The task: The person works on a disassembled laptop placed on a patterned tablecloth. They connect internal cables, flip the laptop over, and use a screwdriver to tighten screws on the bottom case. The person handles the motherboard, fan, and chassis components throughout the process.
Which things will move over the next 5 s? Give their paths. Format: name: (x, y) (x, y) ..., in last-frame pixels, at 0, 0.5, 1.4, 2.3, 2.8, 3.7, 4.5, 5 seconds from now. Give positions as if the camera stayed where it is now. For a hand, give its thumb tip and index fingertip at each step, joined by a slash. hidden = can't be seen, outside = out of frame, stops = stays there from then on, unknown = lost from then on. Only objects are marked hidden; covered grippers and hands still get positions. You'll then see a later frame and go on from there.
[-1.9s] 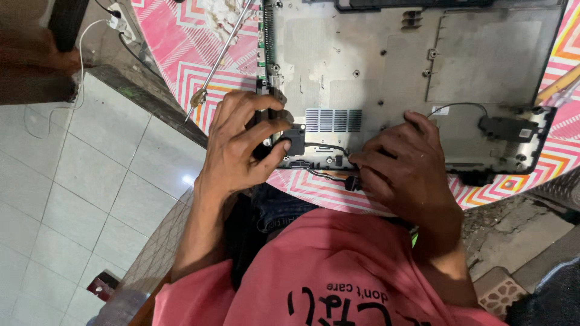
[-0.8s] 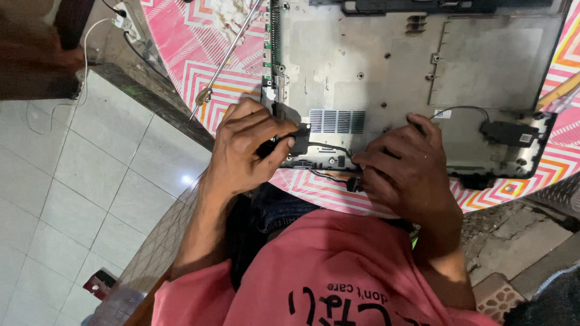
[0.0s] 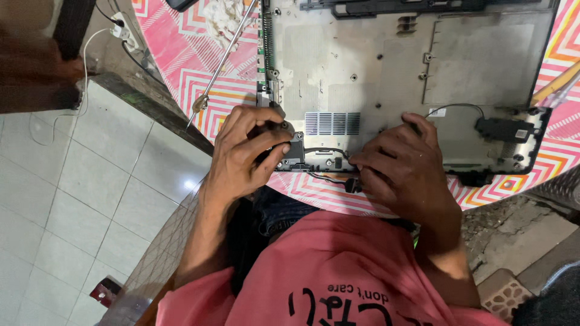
black laptop speaker: (290, 149) (290, 149) (291, 147) (294, 143) (300, 144) (324, 124) stops
thin black speaker cable: (343, 153) (344, 154) (344, 153) (346, 156) (356, 160) (366, 165) (371, 162) (374, 161)
left hand: (286, 142)/(289, 136) (295, 154)/(298, 138) (294, 150)/(305, 134) (286, 161)/(323, 154) (290, 162)/(332, 153) (347, 175)/(355, 162) (346, 174)/(355, 159) (340, 169)/(350, 157)
right hand: (360, 162)/(354, 162) (359, 163)/(354, 162) (360, 162)/(353, 160) (356, 168)/(355, 163) (373, 164)/(368, 163) (381, 165)/(369, 161) (385, 153)/(382, 150) (391, 167)/(389, 159)

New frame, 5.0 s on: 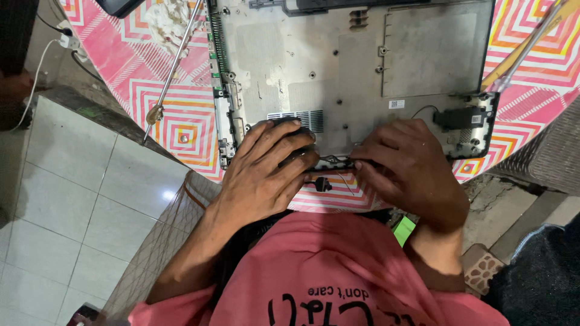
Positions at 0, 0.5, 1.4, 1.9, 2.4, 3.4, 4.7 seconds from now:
thin black speaker cable: (338, 159) (330, 146) (319, 159) (321, 161) (317, 158) (316, 160) (331, 160)
right hand: (355, 164)/(352, 156) (335, 157)/(343, 151) (321, 164)/(333, 159) (332, 159)/(331, 160) (329, 161)/(321, 160) (322, 169)/(319, 163) (341, 165)/(338, 160)

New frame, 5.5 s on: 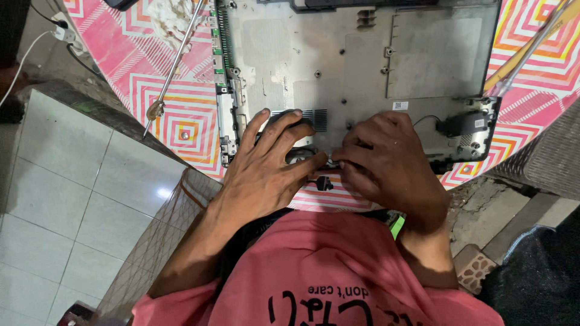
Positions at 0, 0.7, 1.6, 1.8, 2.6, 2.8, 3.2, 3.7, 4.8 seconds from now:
right hand: (341, 160)/(334, 156) (343, 158)/(345, 156) (338, 145)/(348, 145) (341, 143)/(349, 145) (341, 141)/(348, 142) (339, 146)/(344, 145) (338, 156)/(341, 159) (337, 152)/(342, 155) (343, 160)/(337, 158)

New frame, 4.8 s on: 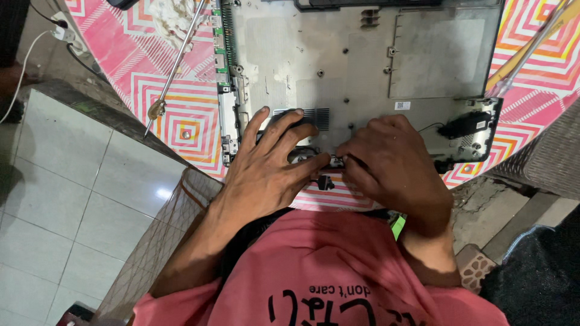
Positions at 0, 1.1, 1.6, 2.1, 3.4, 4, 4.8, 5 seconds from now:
right hand: (344, 159)/(338, 157) (347, 170)/(354, 160) (348, 151)/(353, 153) (349, 156)/(339, 151) (345, 160)/(343, 150) (343, 154)/(346, 148) (342, 154)/(345, 153) (340, 160)/(347, 156)

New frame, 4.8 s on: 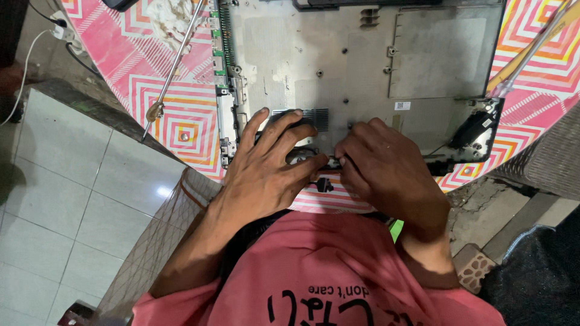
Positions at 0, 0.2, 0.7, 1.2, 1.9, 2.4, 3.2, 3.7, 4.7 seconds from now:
thin black speaker cable: (333, 158) (333, 158) (336, 159) (334, 157) (339, 161) (340, 160) (350, 159) stops
right hand: (341, 158)/(344, 157) (339, 163)/(346, 160) (344, 163)/(340, 158) (341, 157)/(343, 158) (343, 169)/(343, 161) (351, 165)/(346, 157) (363, 164)/(358, 157) (355, 166)/(352, 156) (355, 162)/(356, 158)

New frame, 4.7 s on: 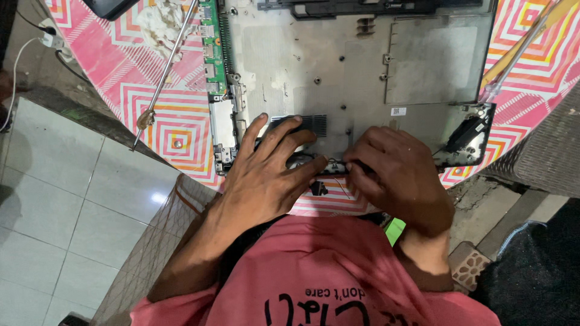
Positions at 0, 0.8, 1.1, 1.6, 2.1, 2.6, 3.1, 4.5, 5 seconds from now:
black laptop speaker with white label: (465, 133) (465, 133) (465, 133) (462, 134) (463, 134) (462, 134) (458, 133) (444, 146) (443, 144)
right hand: (348, 165)/(348, 161) (352, 165)/(347, 152) (354, 174)/(344, 163) (347, 176)/(338, 158) (349, 173)/(338, 164) (348, 171)/(346, 167) (343, 172)/(340, 160) (349, 170)/(348, 170) (351, 187)/(348, 183)

